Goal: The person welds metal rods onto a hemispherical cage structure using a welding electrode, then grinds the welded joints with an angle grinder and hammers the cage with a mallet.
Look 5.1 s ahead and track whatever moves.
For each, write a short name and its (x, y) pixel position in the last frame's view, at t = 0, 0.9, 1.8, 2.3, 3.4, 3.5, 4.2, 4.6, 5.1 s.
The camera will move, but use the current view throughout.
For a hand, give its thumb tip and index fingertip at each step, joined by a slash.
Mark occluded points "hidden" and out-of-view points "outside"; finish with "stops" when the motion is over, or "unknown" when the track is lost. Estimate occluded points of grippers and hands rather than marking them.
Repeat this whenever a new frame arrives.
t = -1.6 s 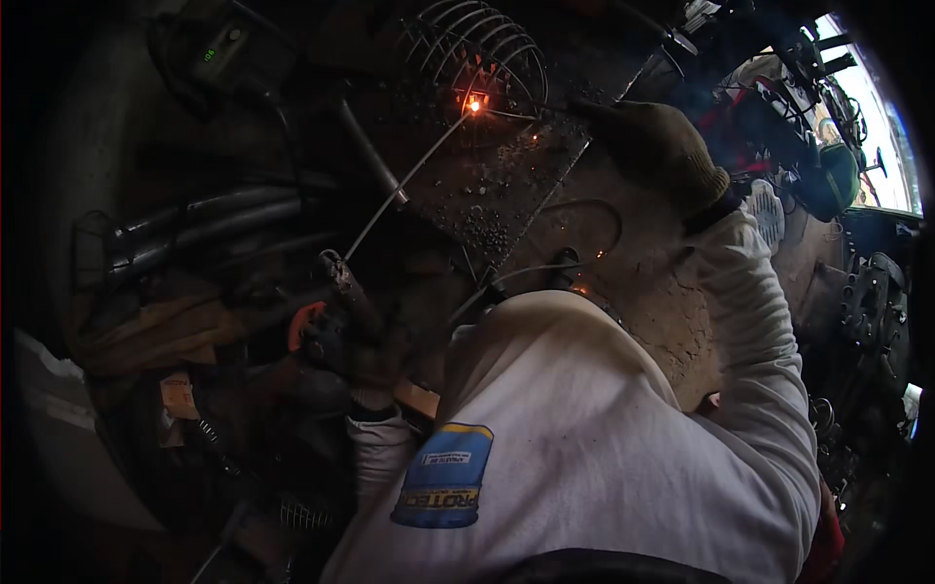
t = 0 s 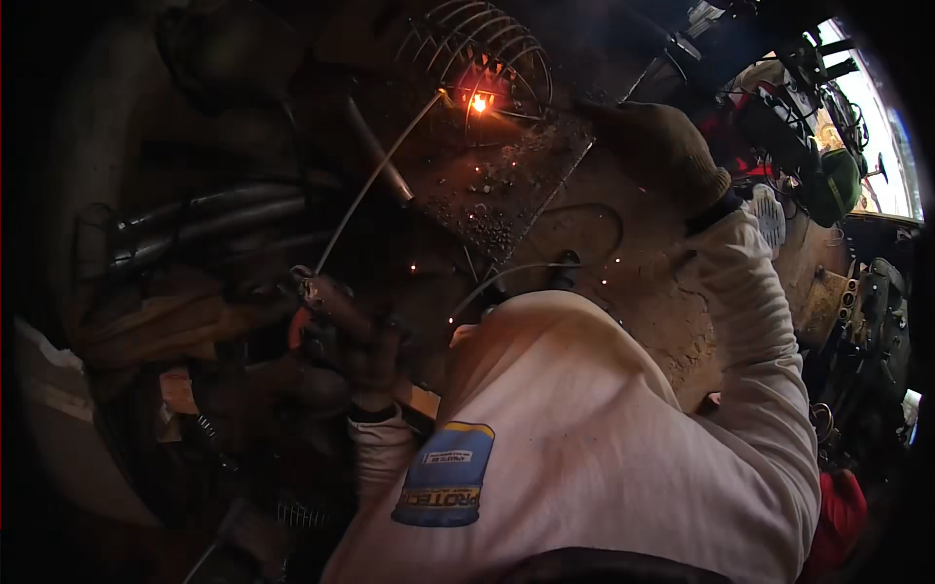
welding electrode holder with electrode: (336, 305) (336, 300) (334, 304) (334, 307) (387, 225) (488, 130) (839, 57) outside outside
thin metal rod: (538, 101) (538, 103) (530, 137) (537, 135) hidden hidden hidden hidden hidden
left hand: (392, 324)/(374, 302) (399, 323)/(390, 313) (394, 321)/(383, 311) (403, 318)/(391, 309) (467, 288)/(440, 255) (519, 232)/(493, 208) (784, 168)/(780, 134) (616, 174)/(600, 167) (542, 220)/(531, 214)
right hand: (611, 135)/(580, 104) (615, 136)/(589, 110) (603, 168)/(586, 147) (616, 163)/(589, 138) (597, 68)/(594, 39) (617, 121)/(610, 69) (801, 62)/(807, 63) outside outside/(731, 8)

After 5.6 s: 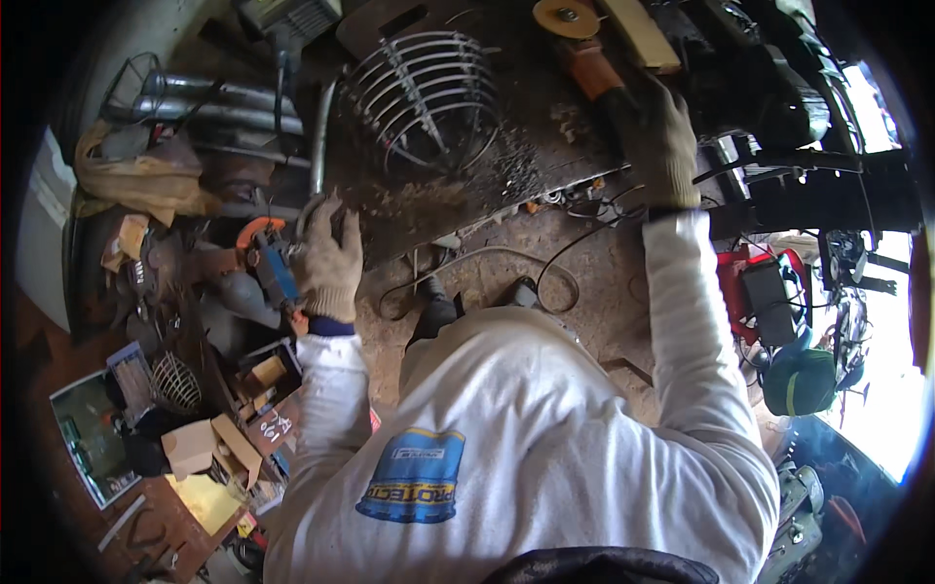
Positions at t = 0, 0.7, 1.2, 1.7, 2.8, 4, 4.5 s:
orange and black angle grinder: (595, 73) (600, 127) (509, 237) (520, 228) (489, 256) (440, 245) (422, 239)
left hand: (349, 209)/(336, 196) (564, 295)/(554, 203) (468, 354)/(525, 306) (517, 338)/(535, 280) (485, 363)/(525, 344) (450, 319)/(505, 319) unknown
right hand: (646, 95)/(665, 80) (582, 143)/(604, 121) (569, 275)/(558, 227) (567, 258)/(552, 209) (459, 302)/(503, 249) (428, 295)/(467, 253) (426, 294)/(467, 245)

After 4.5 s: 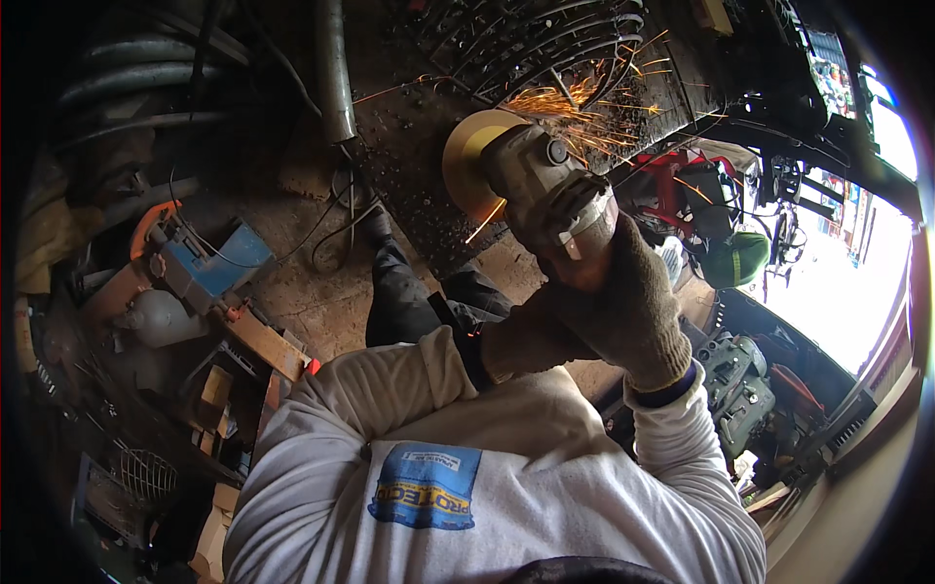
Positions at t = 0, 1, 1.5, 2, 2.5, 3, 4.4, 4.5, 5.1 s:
right hand: (555, 283)/(591, 212) (555, 282)/(593, 208) (557, 276)/(588, 205) (552, 278)/(576, 200) (554, 272)/(581, 201) (552, 277)/(589, 212) (554, 271)/(581, 211) (553, 271)/(579, 209) (536, 295)/(584, 229)

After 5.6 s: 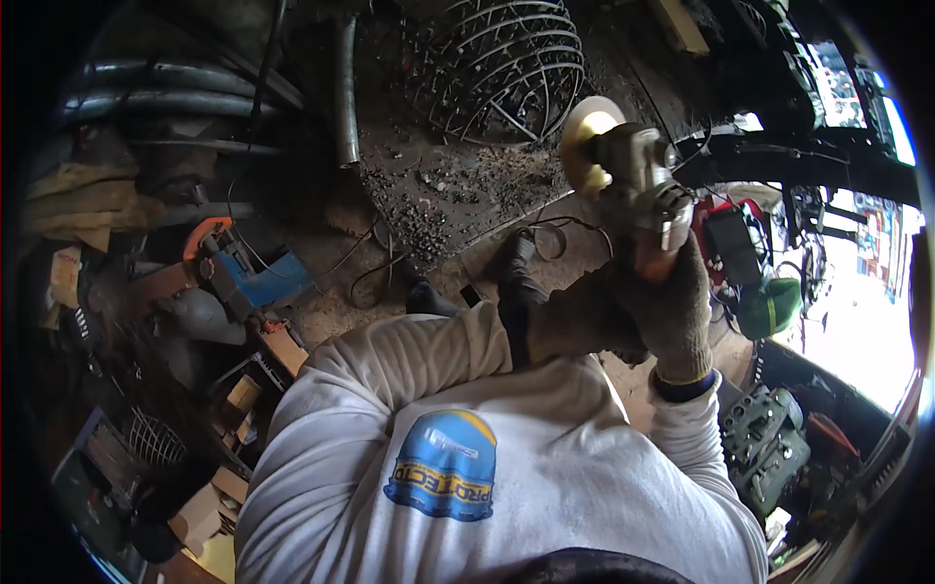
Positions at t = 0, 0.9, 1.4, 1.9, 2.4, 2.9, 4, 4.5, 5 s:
orange and black angle grinder: (647, 204) (646, 152) (634, 150) (634, 148) (640, 156) (633, 148) (629, 143) (632, 140) (649, 151)
left hand: (639, 282)/(665, 275) (699, 230)/(699, 209) (679, 206)/(695, 202) (685, 210)/(699, 205) (688, 216)/(699, 209) (690, 217)/(700, 210) (687, 224)/(696, 214) (691, 228)/(698, 218) (710, 234)/(708, 219)
right hand: (616, 268)/(646, 220) (657, 209)/(650, 157) (648, 203)/(643, 151) (639, 202)/(643, 151) (648, 213)/(651, 163) (640, 206)/(647, 152) (649, 200)/(642, 151) (645, 199)/(637, 152) (655, 215)/(662, 164)

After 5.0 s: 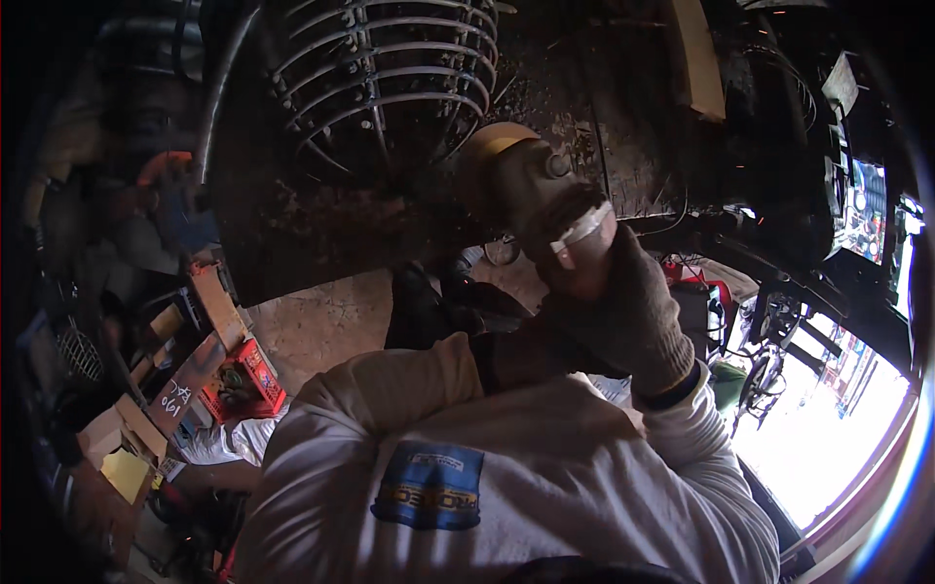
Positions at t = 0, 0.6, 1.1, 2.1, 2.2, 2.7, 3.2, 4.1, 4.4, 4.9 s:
orange and black angle grinder: (561, 222) (662, 193) (605, 86) (554, 6) (552, 7) outside (624, 47) stops
metal hammer: (218, 93) (218, 93) (218, 93) (218, 93) (218, 93) (166, 81) (659, 153) (587, 140) (602, 142) (614, 135)
left hand: (609, 349)/(626, 322) (651, 323)/(635, 262) (608, 211)/(607, 162) (234, 124)/(203, 127) (232, 124)/(203, 127) (198, 146)/(199, 160) (498, 270)/(493, 227) (292, 170)/(273, 156) (285, 173)/(271, 164) (283, 177)/(269, 167)
right hand: (535, 307)/(586, 238) (677, 233)/(654, 170) (565, 130)/(591, 106) (530, 50)/(595, 26) (526, 66)/(597, 35) (565, 24)/(593, 4) (610, 162)/(605, 103) (572, 195)/(598, 141) (583, 195)/(605, 139) (605, 180)/(632, 123)

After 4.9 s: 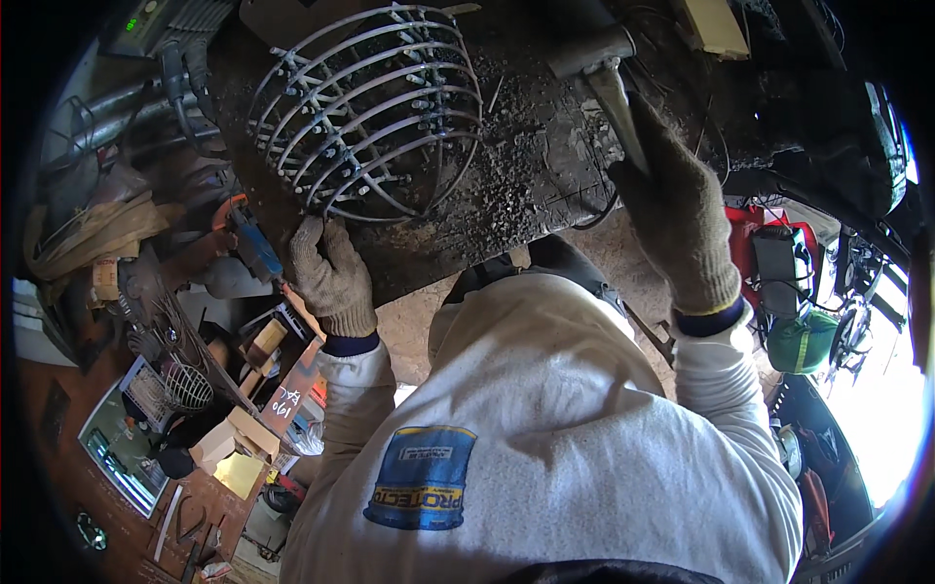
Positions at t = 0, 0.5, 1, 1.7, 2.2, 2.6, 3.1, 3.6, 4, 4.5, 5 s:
metal hammer: (618, 114) (569, 144) (615, 155) (580, 185) (560, 176) (606, 129) (556, 159) (574, 153) (583, 156) (597, 149) (614, 141)
left hand: (331, 222)/(316, 219) (328, 224)/(319, 217) (362, 334)/(335, 318) (417, 312)/(414, 299) (432, 285)/(426, 267) (436, 294)/(431, 268) (435, 301)/(428, 283) (423, 292)/(420, 271) (425, 294)/(420, 271) stops
right hand: (620, 164)/(634, 94) (581, 205)/(579, 140) (620, 202)/(636, 134) (579, 218)/(574, 200) (566, 199)/(567, 157) (602, 155)/(605, 120) (572, 195)/(569, 149) (578, 198)/(578, 141) (587, 186)/(588, 151) (603, 183)/(602, 148) (618, 173)/(617, 140)

